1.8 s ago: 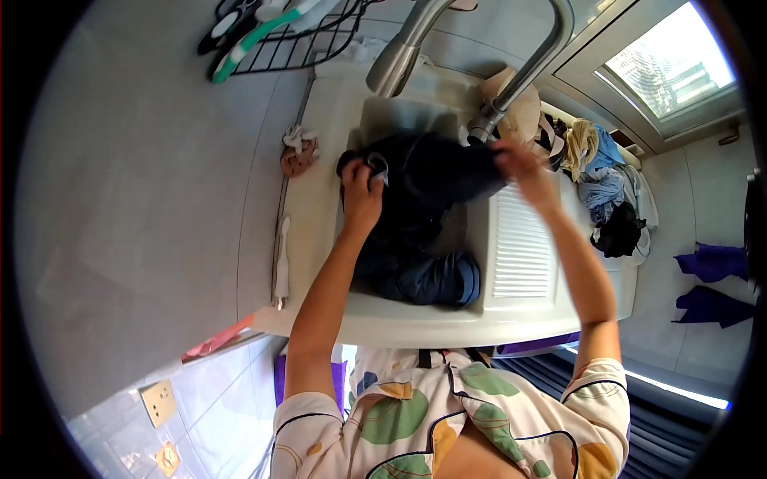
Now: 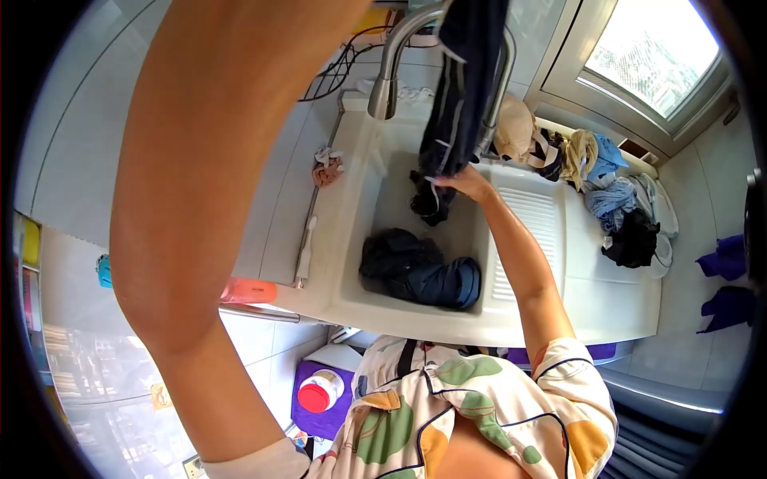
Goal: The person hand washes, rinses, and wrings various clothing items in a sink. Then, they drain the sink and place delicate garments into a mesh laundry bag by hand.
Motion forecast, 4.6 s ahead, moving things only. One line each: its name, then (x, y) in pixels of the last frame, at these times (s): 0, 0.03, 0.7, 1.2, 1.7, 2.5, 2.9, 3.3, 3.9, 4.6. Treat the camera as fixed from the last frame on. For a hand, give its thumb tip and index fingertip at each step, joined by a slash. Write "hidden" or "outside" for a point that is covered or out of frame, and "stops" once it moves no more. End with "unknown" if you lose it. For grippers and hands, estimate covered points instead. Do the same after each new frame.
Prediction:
navy shirt with white piping: (447, 106) (447, 104) (459, 192) (463, 222) (438, 200) (454, 225) (589, 228) stops
black garment: (632, 241) (632, 241) (632, 241) (632, 241) (632, 241) (632, 241) (637, 238) (648, 238) (444, 199) (426, 196)
blue denim shorts: (419, 272) (419, 272) (419, 272) (419, 272) (419, 272) (419, 272) (445, 271) (443, 272) (428, 268) (428, 268)

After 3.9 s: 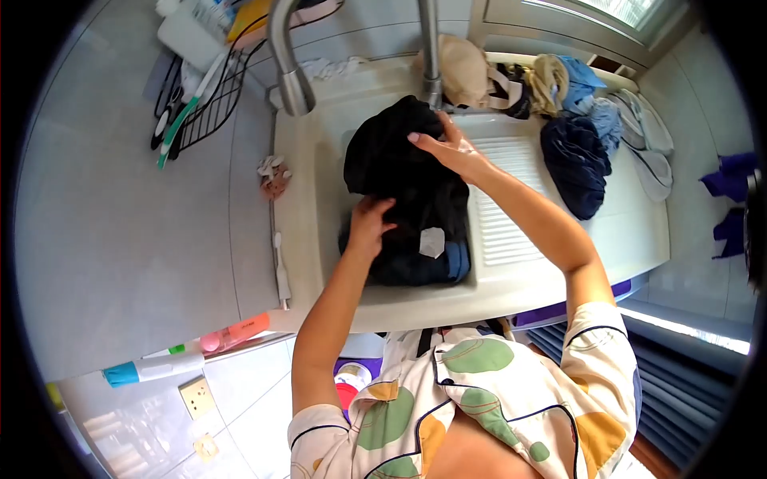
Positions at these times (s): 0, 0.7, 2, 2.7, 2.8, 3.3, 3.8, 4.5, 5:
black garment: (405, 174) (391, 166) (362, 151) (387, 169) (385, 170) (380, 175) (373, 195) (352, 203) (358, 209)
left hand: (396, 200)/(387, 184) (383, 213)/(377, 189) (292, 155)/(284, 161) (386, 197)/(378, 178) (393, 195)/(389, 181) (384, 157)/(388, 150) (375, 187)/(380, 178) (346, 174)/(345, 158) (365, 185)/(364, 167)
right hand: (415, 139)/(429, 120) (405, 206)/(398, 182) (397, 113)/(411, 92) (403, 185)/(408, 173) (402, 180)/(406, 172) (414, 197)/(409, 187) (377, 249)/(373, 248) (383, 205)/(381, 201) (351, 242)/(347, 243)

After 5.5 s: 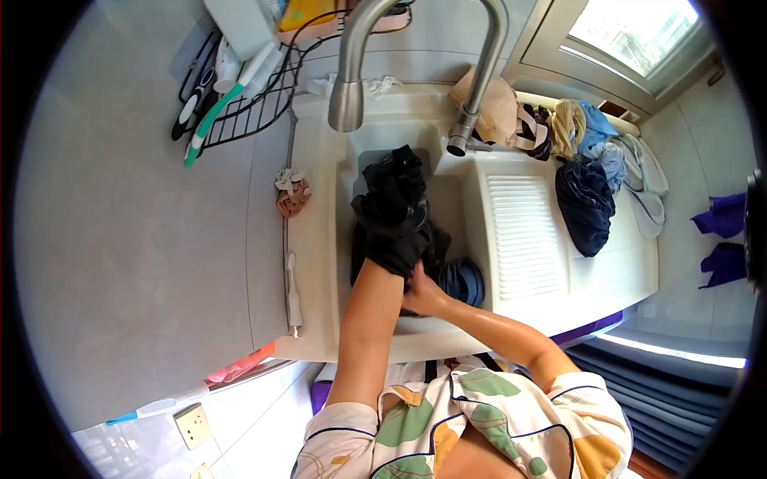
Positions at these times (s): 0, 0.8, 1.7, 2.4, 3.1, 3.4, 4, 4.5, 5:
black garment: (394, 216) (416, 146) (452, 206) (407, 222) (389, 248) (392, 238) (409, 231) (457, 191) (465, 242)
left hand: (412, 197)/(416, 184) (449, 91)/(488, 97) (420, 188)/(428, 167) (410, 205)/(412, 196) (394, 220)/(398, 210) (400, 224)/(403, 213) (330, 193)/(321, 189) (463, 73)/(442, 29) (473, 204)/(474, 174)
right hand: (388, 288)/(401, 252) (408, 262)/(422, 246) (493, 164)/(495, 172) (448, 183)/(447, 173) (414, 213)/(412, 207) (403, 312)/(391, 293) (468, 230)/(458, 229) (532, 188)/(519, 169) (498, 223)/(494, 206)

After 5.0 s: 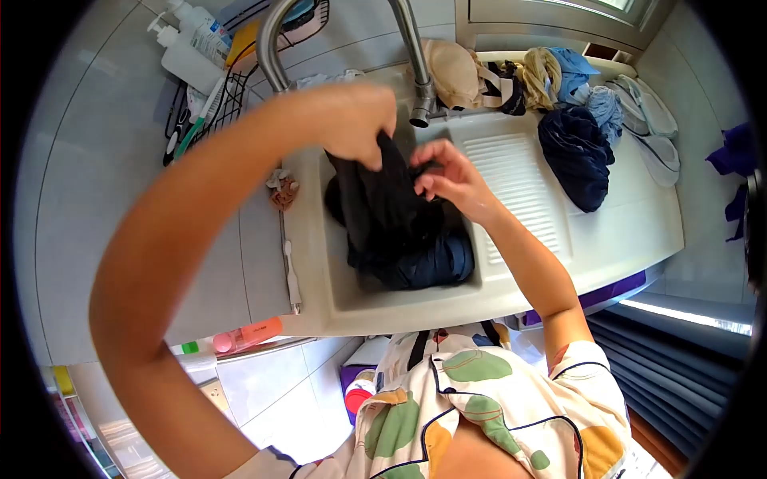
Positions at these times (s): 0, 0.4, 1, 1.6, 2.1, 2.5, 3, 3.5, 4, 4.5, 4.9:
black garment: (383, 201) (323, 97) (379, 184) (399, 187) (371, 178) (325, 113) (389, 169) (388, 172) (350, 49) (349, 135) (395, 174)
left hand: (370, 164)/(377, 137) outside (334, 165)/(333, 169) (393, 202)/(384, 184) (324, 159)/(324, 167) (347, 125)/(332, 97) (388, 215)/(382, 201) (367, 176)/(366, 177) unknown
right hand: (424, 179)/(420, 163) (434, 160)/(434, 147) (402, 118)/(410, 109) (413, 198)/(417, 191) (401, 162)/(390, 157) (335, 100)/(302, 89) (398, 221)/(395, 190) (391, 220)/(388, 181) (371, 147)/(379, 128) (339, 114)/(320, 117) (418, 150)/(422, 122)

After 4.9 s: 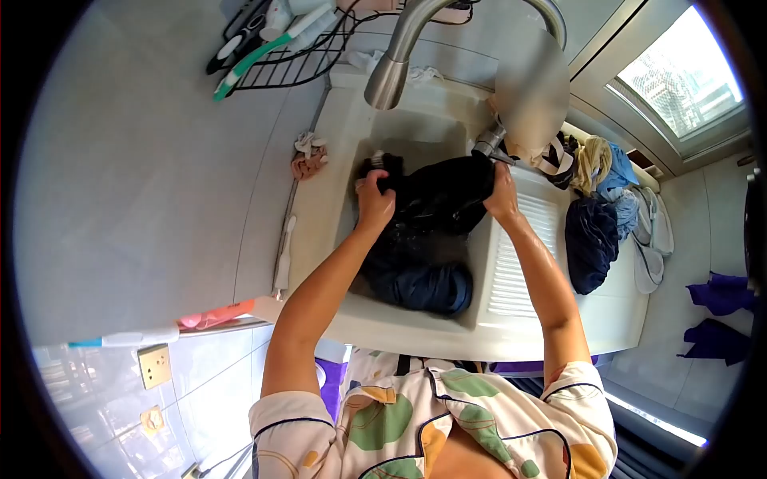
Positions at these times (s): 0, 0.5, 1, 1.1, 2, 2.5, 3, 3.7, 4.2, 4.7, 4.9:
black garment: (437, 195) (415, 200) (418, 194) (427, 191) (464, 231) (451, 221) (472, 195) (522, 231) (635, 253) (625, 257) (625, 257)
blue denim shorts: (419, 283) (419, 283) (419, 283) (419, 283) (419, 283) (419, 283) (419, 283) (419, 283) (417, 273) (424, 217) (418, 206)
left hand: (393, 189)/(387, 177) (398, 208)/(407, 190) (413, 222)/(393, 202) (403, 219)/(385, 210) (429, 227)/(456, 216) (410, 211)/(415, 208) (462, 237)/(470, 222) (522, 228)/(533, 168) (383, 253)/(395, 231) (424, 222)/(429, 187) (402, 212)/(397, 175)
right hand: (472, 184)/(486, 159) (417, 228)/(424, 210) (447, 184)/(440, 171) (462, 172)/(455, 159) (437, 213)/(443, 194) (474, 205)/(472, 191) (446, 185)/(436, 179) (513, 226)/(494, 216) (639, 281)/(636, 269) (429, 246)/(443, 215) (457, 204)/(457, 188)

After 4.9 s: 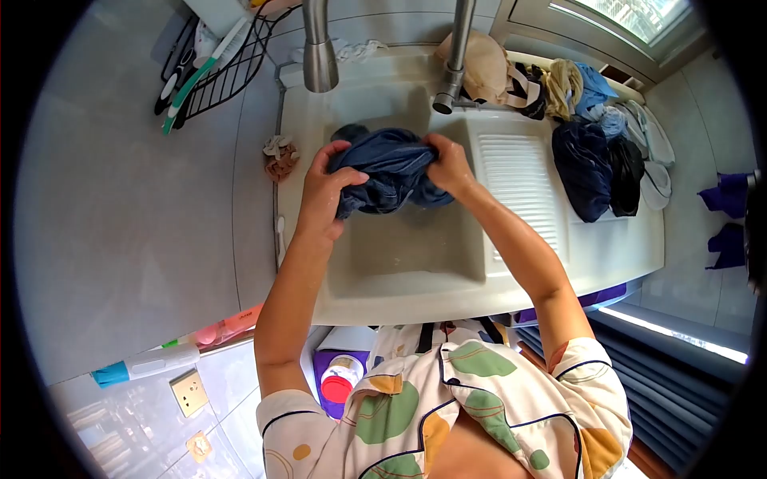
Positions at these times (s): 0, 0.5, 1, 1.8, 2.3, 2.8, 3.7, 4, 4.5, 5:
blue denim shorts: (387, 171) (396, 190) (403, 182) (396, 184) (413, 115) (393, 177) (394, 181) (402, 181) (407, 178) (385, 190)
left hand: (362, 178)/(351, 145) (360, 233)/(347, 223) (399, 243)/(393, 212) (393, 182)/(386, 168) (355, 157)/(351, 149) (374, 183)/(346, 160) (376, 210)/(368, 187) (397, 217)/(397, 204) unknown
right hand: (427, 159)/(423, 144) (409, 154)/(392, 152) (419, 219)/(419, 192) (421, 168)/(423, 161) (470, 3)/outside (428, 174)/(439, 147) (418, 186)/(421, 168) (417, 207)/(422, 195) (436, 207)/(431, 194) (392, 224)/(390, 223)

